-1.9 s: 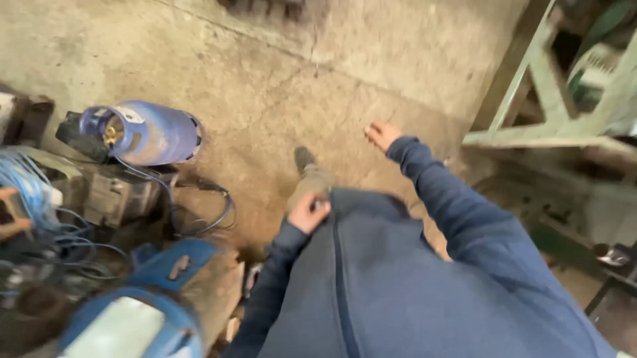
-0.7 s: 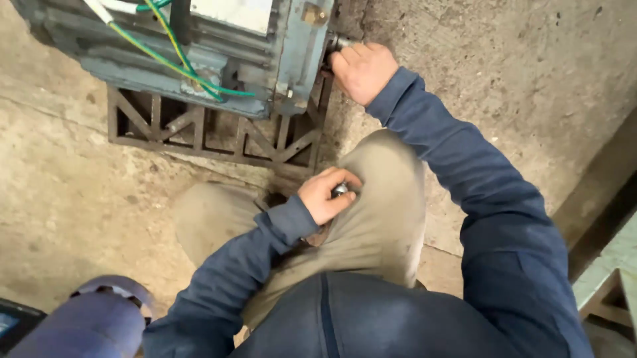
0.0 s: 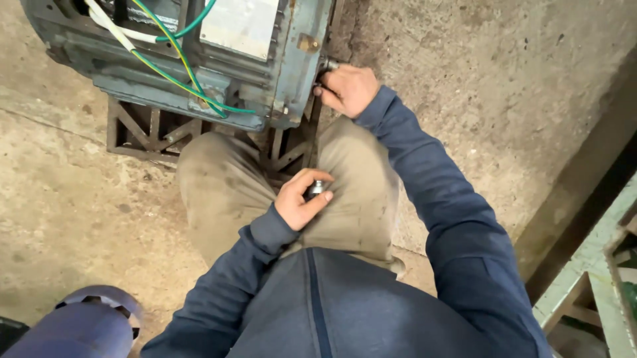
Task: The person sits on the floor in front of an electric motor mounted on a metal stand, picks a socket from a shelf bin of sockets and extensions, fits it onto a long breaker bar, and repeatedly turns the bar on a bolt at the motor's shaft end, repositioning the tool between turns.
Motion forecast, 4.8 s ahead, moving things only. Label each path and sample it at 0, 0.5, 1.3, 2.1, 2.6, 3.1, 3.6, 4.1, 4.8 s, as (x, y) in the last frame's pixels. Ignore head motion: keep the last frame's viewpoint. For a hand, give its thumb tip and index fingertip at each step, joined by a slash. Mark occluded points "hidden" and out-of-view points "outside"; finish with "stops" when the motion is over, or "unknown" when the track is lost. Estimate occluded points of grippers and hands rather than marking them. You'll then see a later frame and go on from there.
small chrome socket with bit: (316, 188) (312, 169) (318, 179) (317, 181) (319, 182) (308, 169) (296, 176) (337, 140) (333, 96)
left hand: (329, 196)/(329, 180) (324, 175)/(323, 161) (329, 184)/(329, 173) (328, 186)/(329, 175) (331, 188)/(332, 177) (311, 177)/(309, 159) (298, 183)/(297, 168) (339, 146)/(335, 133) (328, 147)/(324, 112)
right hand: (318, 91)/(333, 87) (323, 86)/(321, 96) (317, 84)/(319, 87) (321, 79)/(321, 92) (323, 78)/(317, 95) (325, 102)/(330, 96) (315, 94)/(316, 96) (343, 132)/(338, 124) (333, 106)/(338, 90)

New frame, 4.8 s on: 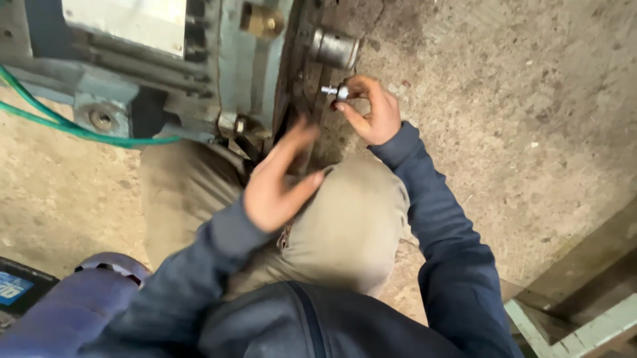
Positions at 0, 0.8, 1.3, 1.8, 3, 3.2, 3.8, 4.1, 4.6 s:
small chrome socket with bit: (338, 92) (322, 86) (331, 86) (422, 317) hidden hidden hidden hidden hidden
left hand: (317, 177)/(312, 130) (276, 112)/(280, 100) (279, 107)/(281, 97) (307, 328)/(308, 270) unknown
right hand: (338, 106)/(347, 83) (328, 101)/(341, 87) (335, 99)/(343, 75) (449, 346)/(436, 287) unknown

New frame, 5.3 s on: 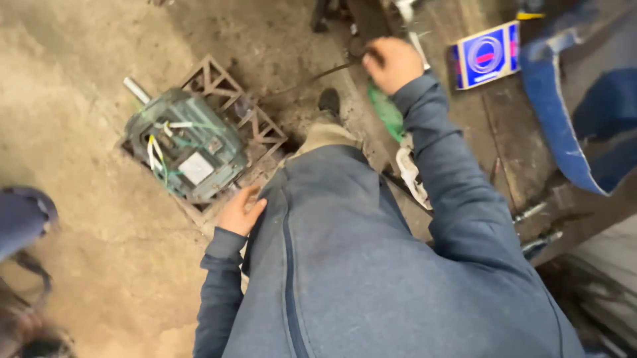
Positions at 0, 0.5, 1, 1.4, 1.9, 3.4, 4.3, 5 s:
left hand: (265, 197)/(257, 182) (241, 212)/(233, 198) (241, 170)/(238, 155) (179, 49)/(175, 40) outside outside outside outside
right hand: (368, 53)/(372, 41) (368, 100)/(372, 91) (320, 55)/(322, 45) outside outside unknown

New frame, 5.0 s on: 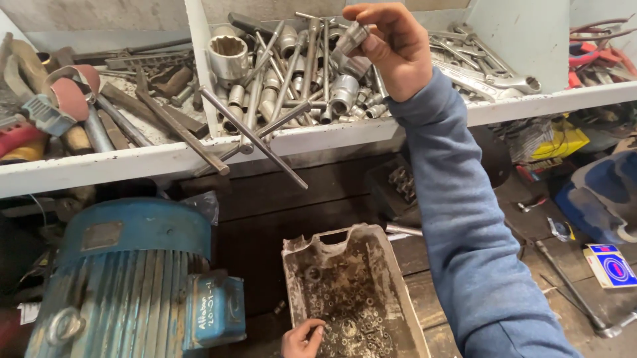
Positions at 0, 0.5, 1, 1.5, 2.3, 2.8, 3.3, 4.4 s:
short steel socket: (351, 39) (366, 51) (355, 37) (343, 40) hidden hidden hidden hidden
left hand: (320, 326)/(322, 321) (320, 326)/(321, 322) (320, 326)/(321, 322) (319, 326)/(321, 323) (318, 327)/(319, 321) (86, 149)/(85, 146) (113, 145)/(104, 163) (122, 162)/(124, 180)
right hand: (366, 37)/(363, 16) (389, 38)/(363, 38) (369, 26)/(366, 25) (346, 54)/(351, 27) (376, 47)/(363, 37) (410, 81)/(423, 78) (403, 97)/(425, 108) (397, 97)/(419, 113)

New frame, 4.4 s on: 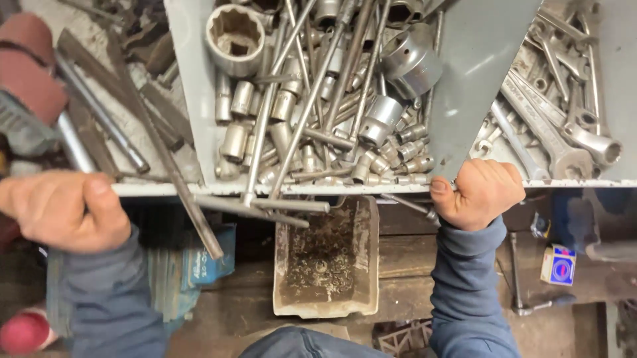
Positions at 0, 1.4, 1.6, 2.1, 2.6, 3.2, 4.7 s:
left hand: (100, 186)/(107, 191) (101, 234)/(95, 221) (104, 216)/(99, 213) (99, 187)/(101, 188) (114, 193)/(109, 183) (207, 355)/(208, 341) outside
right hand: (432, 175)/(452, 178) (442, 95)/(452, 83) (426, 124)/(428, 114) (428, 132)/(427, 120) (434, 136)/(445, 137) outside outside

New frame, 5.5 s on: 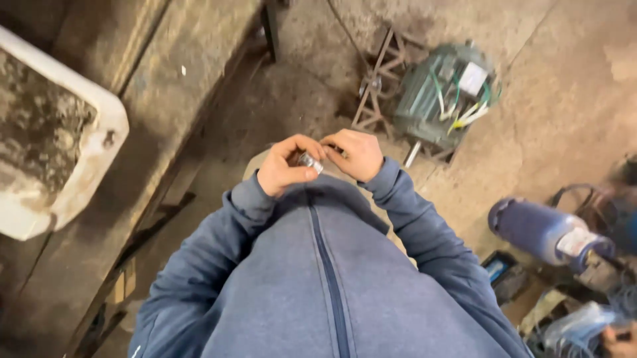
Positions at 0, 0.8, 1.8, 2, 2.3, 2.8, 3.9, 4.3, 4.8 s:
chrome socket adapter: (310, 162) outside hidden hidden hidden hidden outside hidden hidden
left hand: (313, 169)/(314, 151) outside outside outside outside outside outside outside outside
right hand: (324, 149)/(323, 143) outside outside outside outside outside outside outside outside

